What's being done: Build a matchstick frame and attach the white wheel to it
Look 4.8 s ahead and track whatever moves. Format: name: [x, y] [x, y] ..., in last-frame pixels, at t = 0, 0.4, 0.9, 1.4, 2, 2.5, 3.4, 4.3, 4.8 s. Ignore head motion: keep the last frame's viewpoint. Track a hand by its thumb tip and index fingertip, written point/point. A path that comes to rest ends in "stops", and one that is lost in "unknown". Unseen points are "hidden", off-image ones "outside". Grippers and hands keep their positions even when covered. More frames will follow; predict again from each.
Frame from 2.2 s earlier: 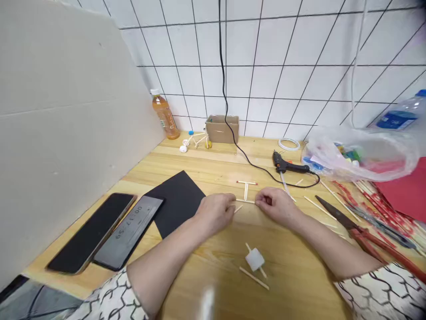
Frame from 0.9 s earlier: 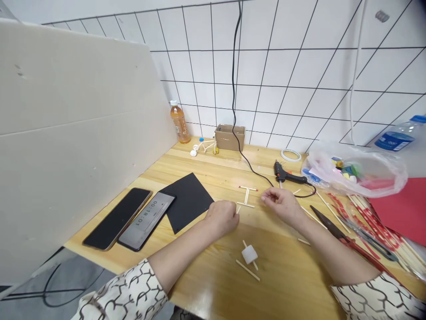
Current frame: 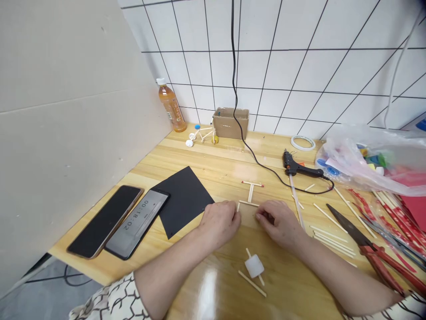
left hand: [236, 212]/[232, 220] [237, 212]/[233, 220] [236, 211]/[231, 219] [233, 218]/[230, 225] [237, 202]/[237, 204] stops
right hand: [259, 215]/[258, 220] [258, 215]/[259, 220] [258, 214]/[259, 220] [263, 208]/[262, 211] [261, 207]/[260, 210] stops

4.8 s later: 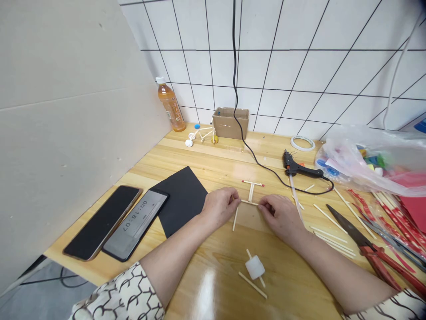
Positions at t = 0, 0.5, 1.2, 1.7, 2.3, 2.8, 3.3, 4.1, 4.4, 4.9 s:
plain wooden stick: [235, 219] [235, 219] [236, 215] [237, 213] [237, 209] stops
left hand: [238, 201]/[237, 204] [238, 201]/[237, 204] [239, 220]/[230, 225] [233, 216]/[230, 224] [235, 212]/[231, 220] stops

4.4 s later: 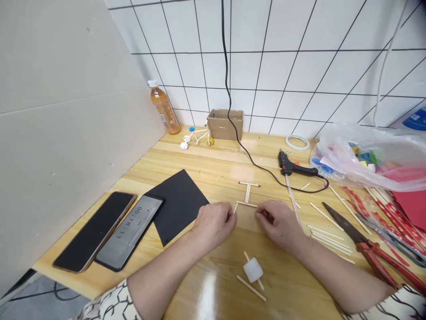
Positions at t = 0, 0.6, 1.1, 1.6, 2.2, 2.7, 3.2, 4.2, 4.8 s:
plain wooden stick: [251, 289] [251, 289] [251, 289] [251, 289] [251, 289] [245, 282] [244, 282] [255, 219] [257, 222]
white wheel on stick axle: [253, 270] [253, 270] [253, 270] [253, 270] [253, 270] [257, 272] [260, 263] [257, 265] [257, 265]
left hand: [232, 214]/[229, 222] [233, 214]/[229, 222] [232, 215]/[228, 224] [232, 215]/[226, 225] [234, 263]/[240, 266] [234, 269]/[236, 281] [227, 272]/[227, 285] [246, 231]/[249, 236] [234, 221]/[235, 223]
right hand: [260, 214]/[259, 218] [260, 214]/[259, 218] [291, 198]/[289, 202] unknown

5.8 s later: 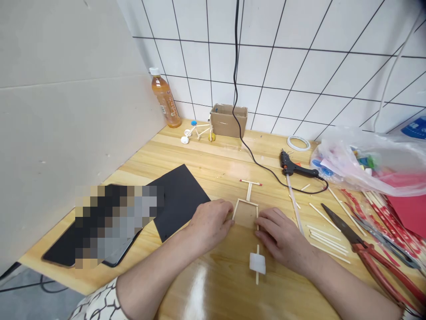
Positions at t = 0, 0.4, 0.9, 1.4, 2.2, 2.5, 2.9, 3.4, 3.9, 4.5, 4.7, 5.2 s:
right hand: [260, 231]/[254, 229] [261, 230]/[254, 229] [260, 229]/[254, 228] [260, 229]/[254, 227] [260, 228]/[254, 228] [259, 229]/[254, 227] [259, 229]/[254, 227] [266, 223]/[260, 224] [265, 224]/[259, 225] [263, 230]/[257, 223] stops

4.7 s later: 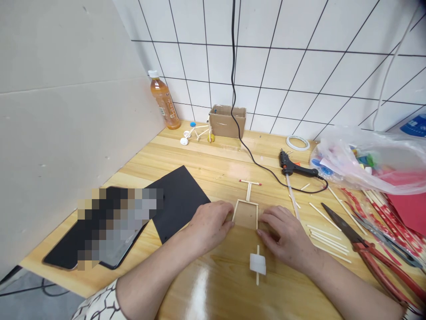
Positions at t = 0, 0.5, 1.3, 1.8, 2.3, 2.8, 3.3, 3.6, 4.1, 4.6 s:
left hand: [229, 223]/[228, 225] [230, 222]/[229, 225] [229, 222]/[229, 225] [231, 220]/[231, 220] [231, 219]/[233, 216] [230, 220]/[231, 219] [232, 216]/[233, 213] [237, 207]/[238, 203] [241, 204]/[243, 199] [241, 204]/[249, 195]
right hand: [262, 229]/[257, 223] [262, 229]/[256, 223] [262, 229]/[257, 223] [271, 218]/[260, 213] [268, 205]/[248, 197] stops

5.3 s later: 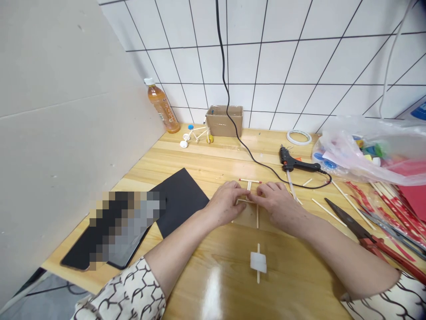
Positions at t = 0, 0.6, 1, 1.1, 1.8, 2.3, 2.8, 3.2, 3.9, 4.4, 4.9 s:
right hand: [269, 205]/[249, 199] [261, 199]/[250, 198] [254, 202]/[255, 205] stops

